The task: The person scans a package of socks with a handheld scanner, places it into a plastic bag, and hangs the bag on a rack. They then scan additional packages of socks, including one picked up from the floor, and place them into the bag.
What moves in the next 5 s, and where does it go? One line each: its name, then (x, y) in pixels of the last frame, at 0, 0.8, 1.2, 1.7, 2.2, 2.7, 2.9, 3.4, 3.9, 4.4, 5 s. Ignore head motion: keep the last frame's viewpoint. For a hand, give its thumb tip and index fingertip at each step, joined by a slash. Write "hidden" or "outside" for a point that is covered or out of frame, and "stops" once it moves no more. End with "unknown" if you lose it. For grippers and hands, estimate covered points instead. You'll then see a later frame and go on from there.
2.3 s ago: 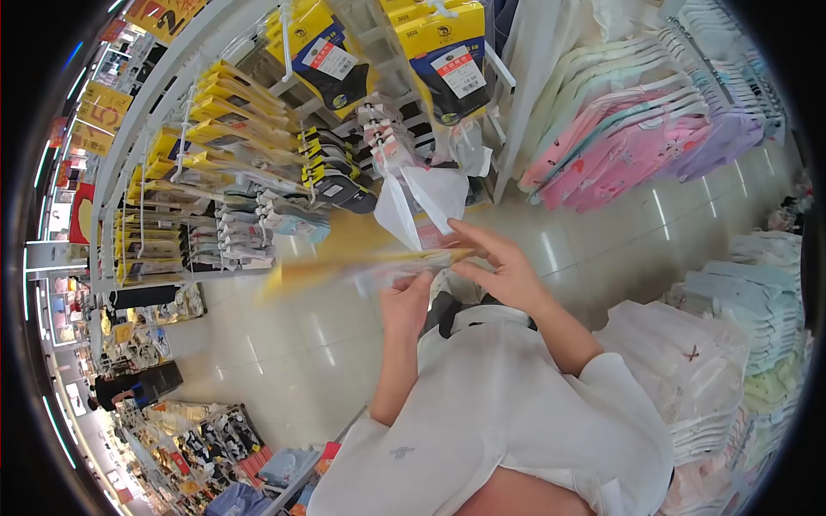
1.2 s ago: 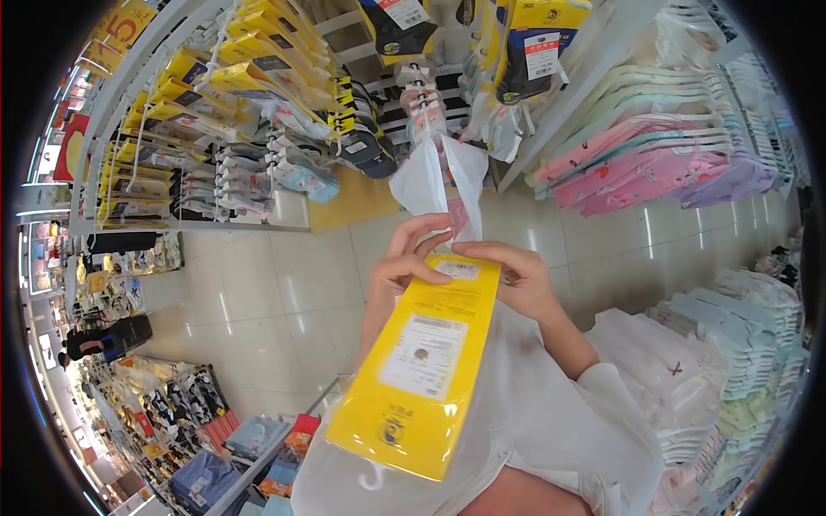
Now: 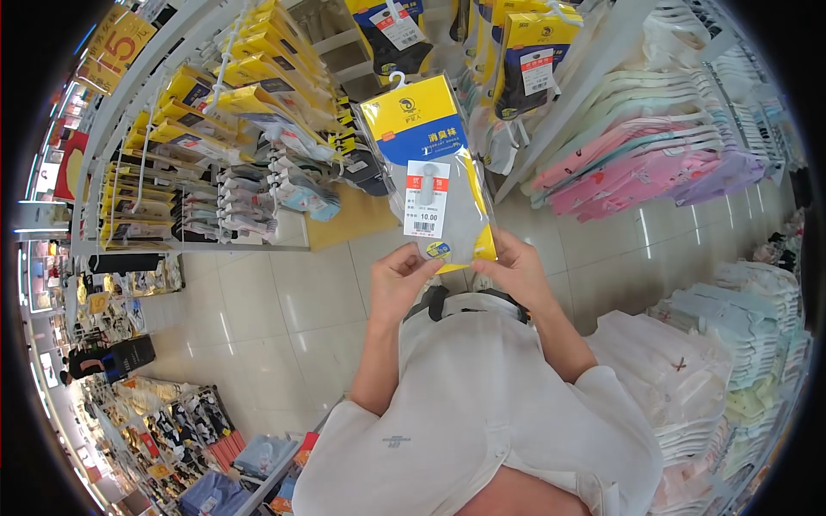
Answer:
yellow and blue package of gray socks: (427, 178) (423, 175) (422, 174) (429, 177) (397, 208) (435, 218) (437, 223) (444, 214) (421, 201) (412, 204) (445, 209)
left hand: (437, 262)/(435, 249) (433, 257)/(423, 233) (425, 258)/(417, 239) (416, 261)/(406, 239) (402, 240)/(394, 222) (429, 245)/(432, 233) (426, 248)/(435, 241) (427, 246)/(428, 235) (441, 253)/(426, 217) (409, 244)/(414, 219) (425, 236)/(420, 222)
right hand: (478, 254)/(473, 234) (490, 244)/(484, 238) (482, 248)/(473, 244) (483, 251)/(475, 246) (483, 258)/(470, 244) (468, 233)/(463, 218) (470, 232)/(465, 212) (475, 232)/(479, 217) (455, 256)/(457, 239) (446, 261)/(443, 243) (482, 226)/(483, 213)

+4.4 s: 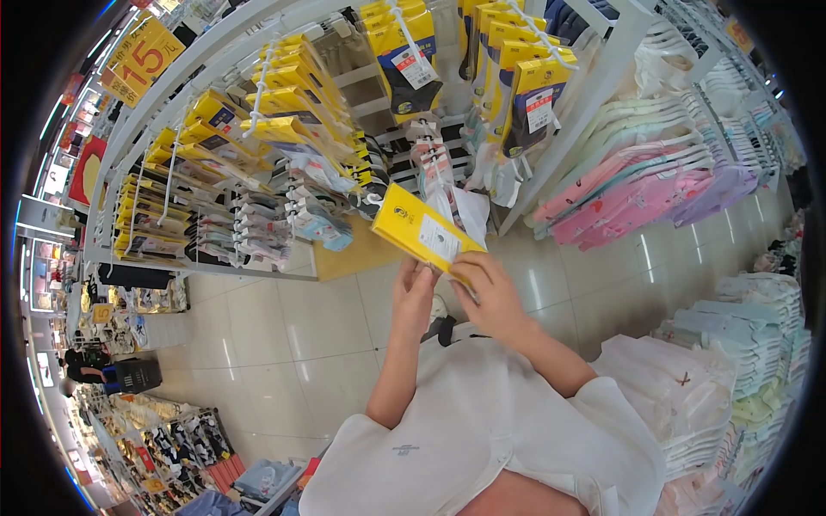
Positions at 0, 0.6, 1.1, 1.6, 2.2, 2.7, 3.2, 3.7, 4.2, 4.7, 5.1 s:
yellow and blue package of gray socks: (429, 233) (458, 238) (451, 238) (404, 260) (404, 247) (400, 250) (448, 247) (458, 240) (452, 246) (499, 270) (505, 261)
black handheld barcode scanner: hidden hidden hidden hidden (554, 261) (481, 326) (509, 308) (487, 302) (534, 275) hidden hidden
left hand: (426, 270)/(429, 248) (440, 263)/(434, 250) (423, 256)/(426, 250) (400, 257)/(433, 255) (410, 236)/(446, 231) (402, 240)/(439, 229) (417, 250)/(424, 247) (433, 253)/(436, 249) (425, 253)/(432, 248) (468, 268)/(475, 267) (481, 264)/(488, 263)
right hand: (460, 285)/(458, 269) (491, 253)/(492, 242) (508, 246)/(505, 242) (521, 339)/(523, 344) (548, 285)/(545, 274) (491, 355)/(483, 332) (518, 340)/(509, 314) (497, 327)/(492, 304) (527, 294)/(537, 289) (525, 333)/(528, 339) (551, 262)/(535, 258)

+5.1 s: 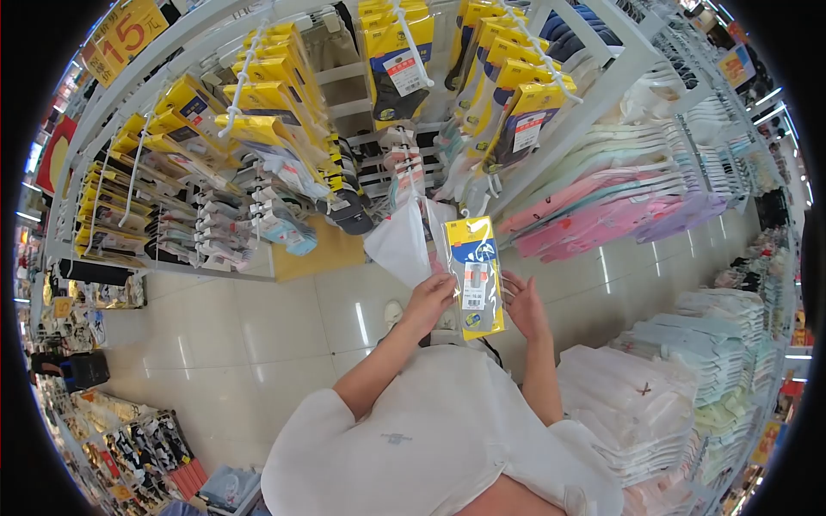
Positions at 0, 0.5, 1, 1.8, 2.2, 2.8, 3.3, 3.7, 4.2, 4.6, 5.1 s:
yellow and blue package of gray socks: (475, 277) (497, 296) (439, 276) (408, 244) (404, 245) hidden hidden hidden hidden hidden hidden
yellow and blue package of gray socks: hidden hidden hidden hidden hidden (411, 244) (415, 245) (438, 274) (430, 269) (439, 264) (438, 263)
white plastic bag: (409, 244) (394, 239) (394, 238) (394, 223) (394, 232) (409, 234) (418, 239) (429, 238) stops
left hand: (451, 279)/(457, 278) (437, 270)/(419, 270) (410, 280)/(404, 280) (370, 269)/(369, 271) (367, 267)/(369, 272) (370, 271)/(371, 276) (376, 271)/(366, 269) (401, 288)/(401, 293) (425, 316)/(430, 311) (430, 315)/(434, 307) (432, 313)/(436, 306)
right hand: (521, 280)/(504, 275) (513, 290)/(503, 283) (460, 280)/(450, 279) (424, 240)/(425, 236) (407, 240)/(407, 235) (426, 242)/(425, 236) (435, 248)/(432, 242) (459, 273)/(454, 267) (459, 297)/(457, 291) (458, 313)/(457, 315) (475, 307)/(470, 309)

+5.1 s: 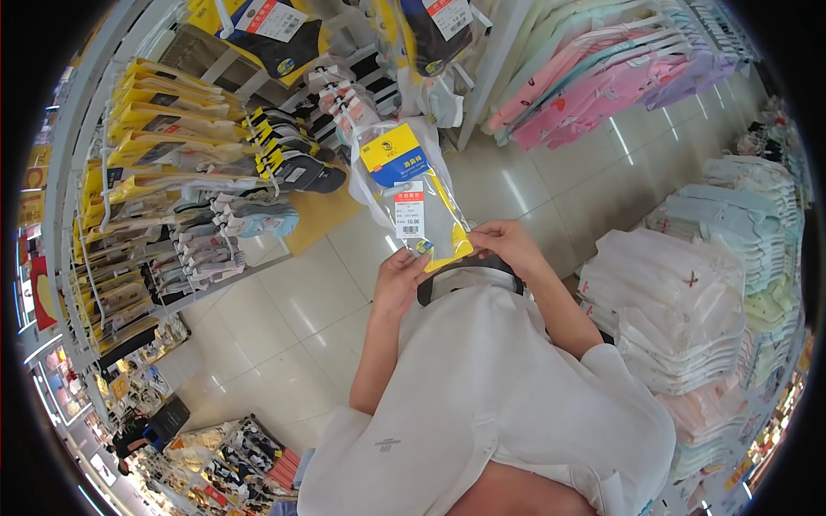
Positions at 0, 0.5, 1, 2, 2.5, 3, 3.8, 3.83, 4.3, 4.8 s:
yellow and blue package of gray socks: (414, 199) (420, 203) (457, 199) (514, 201) (531, 260) (529, 258) (534, 277) (536, 276) (414, 172) (460, 198)
left hand: (426, 256)/(428, 246) (430, 259)/(428, 251) (445, 256)/(438, 242) (461, 286)/(461, 262) (461, 300)/(463, 290) (459, 298)/(458, 288) (447, 297)/(439, 300) (443, 294)/(435, 299) (408, 260)/(390, 253) (433, 264)/(420, 249)
right hand: (473, 236)/(469, 238) (472, 241)/(468, 238) (466, 246)/(465, 237) (490, 247)/(480, 238) (530, 229)/(494, 253) (520, 221)/(485, 249) (479, 240)/(456, 227) (478, 242)/(456, 230) (462, 243)/(460, 237) (485, 243)/(463, 214)

